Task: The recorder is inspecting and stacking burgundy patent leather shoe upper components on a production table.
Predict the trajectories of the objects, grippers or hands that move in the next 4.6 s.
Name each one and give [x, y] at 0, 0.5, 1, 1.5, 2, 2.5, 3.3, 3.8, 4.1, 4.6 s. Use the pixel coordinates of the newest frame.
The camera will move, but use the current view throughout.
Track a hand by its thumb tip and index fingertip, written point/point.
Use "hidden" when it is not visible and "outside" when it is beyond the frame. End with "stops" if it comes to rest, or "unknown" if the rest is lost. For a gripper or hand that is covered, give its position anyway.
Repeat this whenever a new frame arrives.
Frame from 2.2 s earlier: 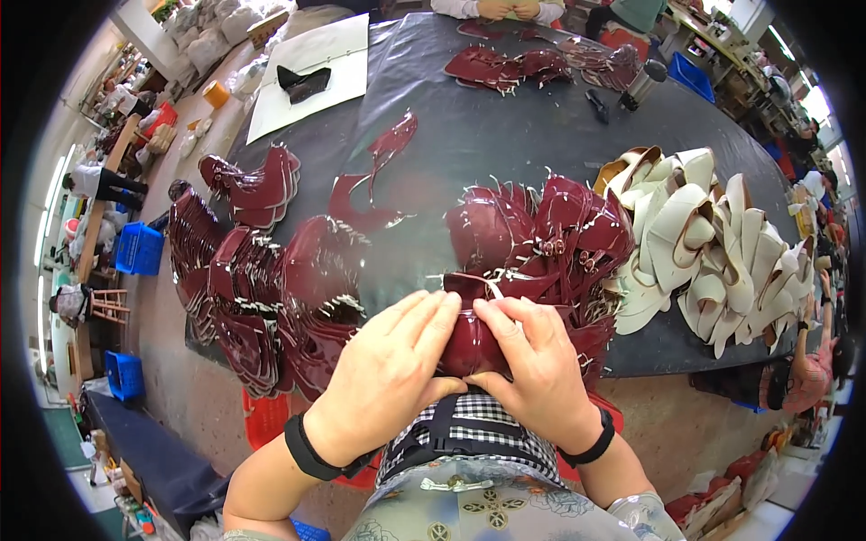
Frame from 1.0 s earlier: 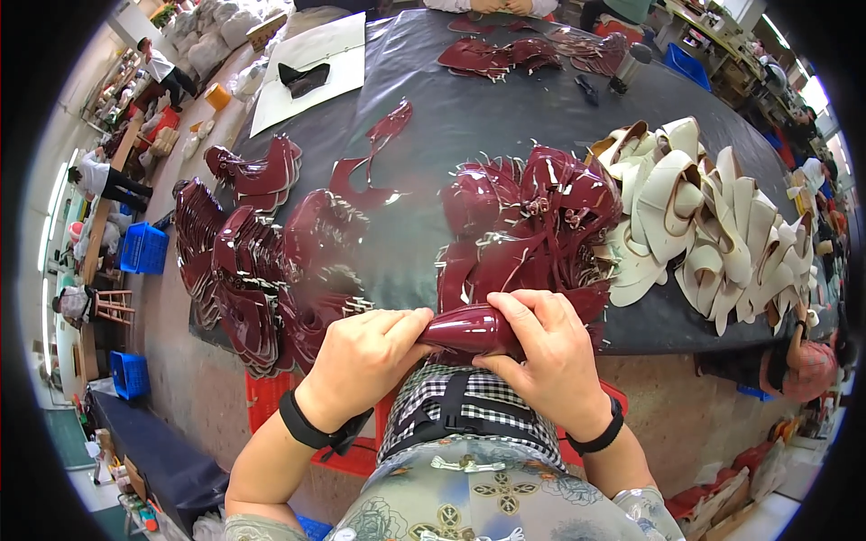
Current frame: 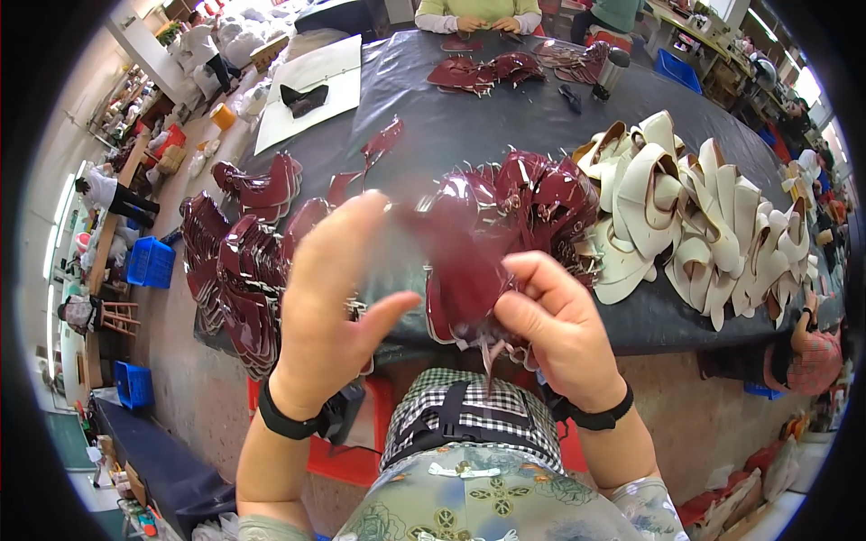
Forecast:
burgundy patent leather shoe upper: [460, 264] [462, 106] [366, 65] [403, 113] [368, 91] [385, 131] [388, 143] stops
left hand: [408, 298]/[386, 221] [447, 213]/[404, 115] [371, 103]/[347, 72] [407, 123]/[383, 123] [381, 99]/[359, 96] [390, 140]/[372, 130] [387, 161]/[367, 138] [466, 216]/[471, 207] [499, 206]/[495, 195] [505, 227]/[499, 214]
right hand: [503, 300]/[489, 268] [441, 151]/[441, 117] [425, 213]/[454, 139] [410, 250]/[421, 209] [415, 264]/[426, 220] [439, 262]/[450, 225] [432, 264]/[437, 237] [532, 246]/[539, 229] [525, 232]/[541, 207] [524, 227]/[559, 196]

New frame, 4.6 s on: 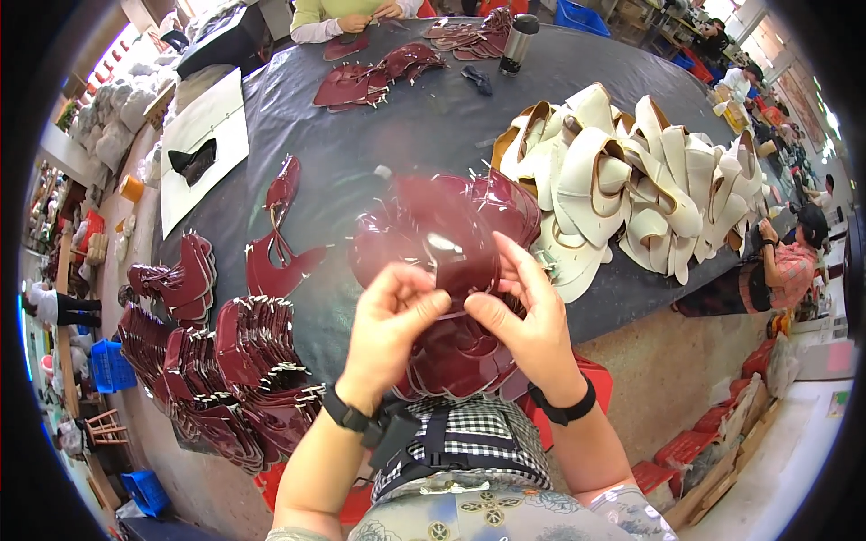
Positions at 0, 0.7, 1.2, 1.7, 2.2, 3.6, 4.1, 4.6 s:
burgundy patent leather shoe upper: [447, 243] [459, 347] [454, 374] [464, 379] [454, 369] [438, 351] [348, 284] [235, 130]
left hand: [442, 301]/[430, 284] [421, 387]/[437, 319] [419, 394]/[425, 367] [440, 411]/[451, 362] [420, 406]/[428, 348] [415, 411]/[362, 343] [347, 351]/[359, 298] [180, 128]/[196, 112]
right hand: [465, 303]/[497, 239] [467, 391]/[493, 317] [471, 400]/[476, 348] [472, 407]/[472, 361] [483, 397]/[492, 354] [450, 392]/[477, 340] [409, 379]/[411, 296] [421, 316]/[417, 279]

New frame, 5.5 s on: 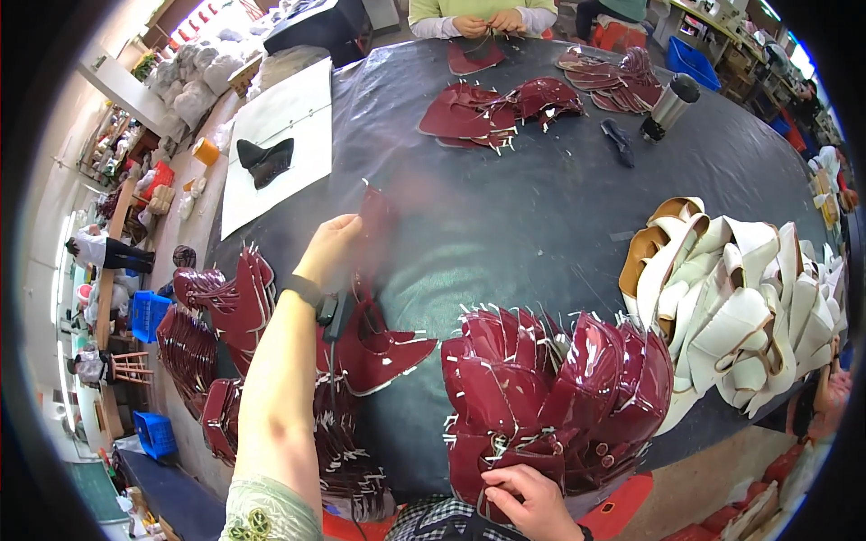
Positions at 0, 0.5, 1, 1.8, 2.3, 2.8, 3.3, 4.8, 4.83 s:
burgundy patent leather shoe upper: [595, 372] [595, 372] [595, 372] [623, 380] [634, 402] [689, 519] outside outside outside
left hand: [364, 221]/[373, 223] [388, 233]/[356, 193] [382, 255]/[367, 209] [517, 443]/[534, 414] [537, 451]/[548, 421] outside/[607, 470] outside/[597, 529] outside outside
right hand: [493, 492]/[491, 478] [494, 486]/[492, 473] [483, 503]/[480, 491] [609, 436]/[647, 412] [660, 483]/[662, 462] outside outside outside outside

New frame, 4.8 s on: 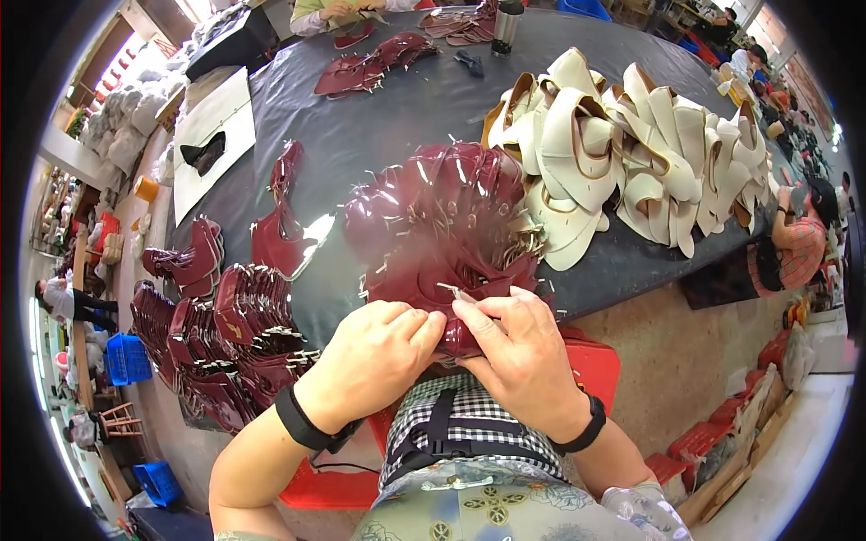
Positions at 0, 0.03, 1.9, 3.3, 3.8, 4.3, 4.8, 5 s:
burgundy patent leather shoe upper: [457, 338] [457, 339] [431, 328] [240, 165] [242, 164] [286, 178] [291, 170] [293, 170]
left hand: [430, 362]/[438, 316] [427, 365]/[436, 322] [390, 356]/[389, 289] [207, 145]/[220, 140] [230, 143]/[238, 147] [273, 159]/[280, 164] [300, 173]/[277, 153] [300, 177]/[282, 153]
right hand: [473, 361]/[464, 302] [473, 361]/[463, 306] [469, 359]/[472, 297] [328, 311]/[322, 270] [344, 327]/[340, 309] [350, 309]/[345, 291] stops

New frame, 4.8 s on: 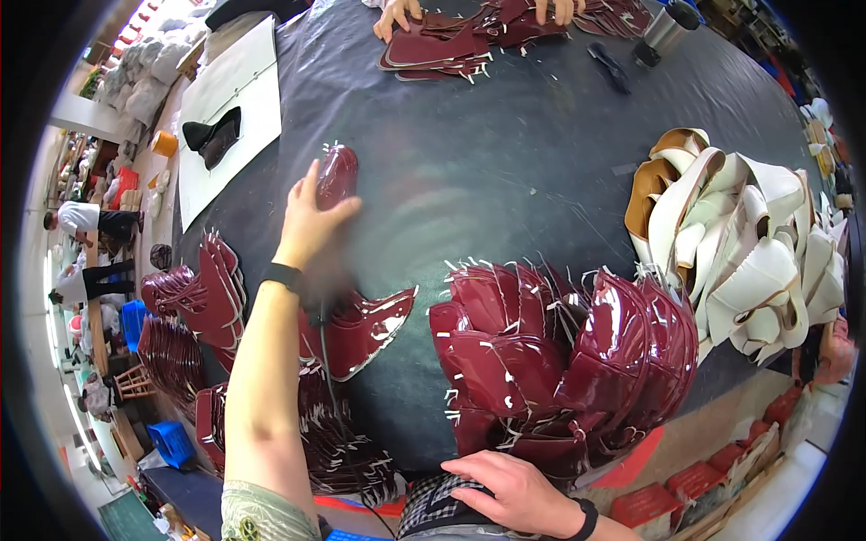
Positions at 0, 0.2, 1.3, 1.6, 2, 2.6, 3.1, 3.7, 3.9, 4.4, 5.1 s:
burgundy patent leather shoe upper: [334, 183] [337, 181] [325, 202] stops
burgundy patent leather shoe upper: [609, 338] [609, 338] [609, 338] [609, 338] [593, 354] [513, 457] [541, 527] outside outside outside outside
left hand: [350, 199]/[312, 159] [350, 202]/[321, 159] [462, 379]/[460, 367] [539, 442]/[540, 413] [582, 425]/[574, 400] [466, 514]/[481, 463] outside/[484, 531] outside outside/[507, 538] outside outside
right hand: [461, 496]/[453, 468] [462, 501]/[453, 474] [554, 506]/[560, 483] [592, 471]/[610, 429] [607, 414]/[622, 369] [587, 499]/[580, 482] outside/[610, 523] outside outside outside outside

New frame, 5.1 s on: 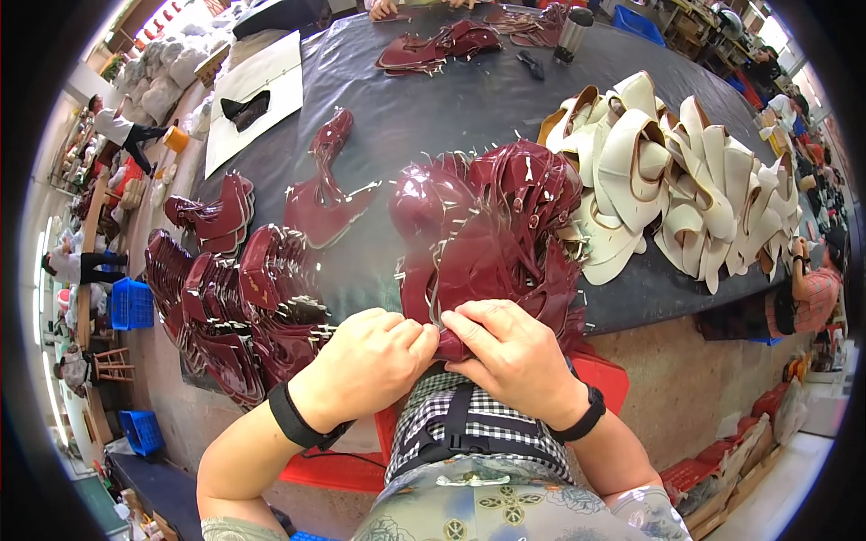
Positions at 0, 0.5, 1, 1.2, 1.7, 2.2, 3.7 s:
burgundy patent leather shoe upper: [451, 344] [430, 336] [434, 353] [450, 353] [482, 351] [331, 215] [337, 135]
left hand: [420, 364]/[427, 332] [395, 367]/[396, 306] [393, 376]/[393, 343] [424, 383]/[437, 319] [433, 361]/[450, 310] [319, 318]/[326, 285] [324, 136]/[320, 133]
right hand: [456, 366]/[451, 313] [458, 364]/[465, 306] [457, 379]/[460, 323] [461, 378]/[465, 321] [470, 380]/[482, 326] [384, 385]/[386, 246] [411, 299]/[407, 285]

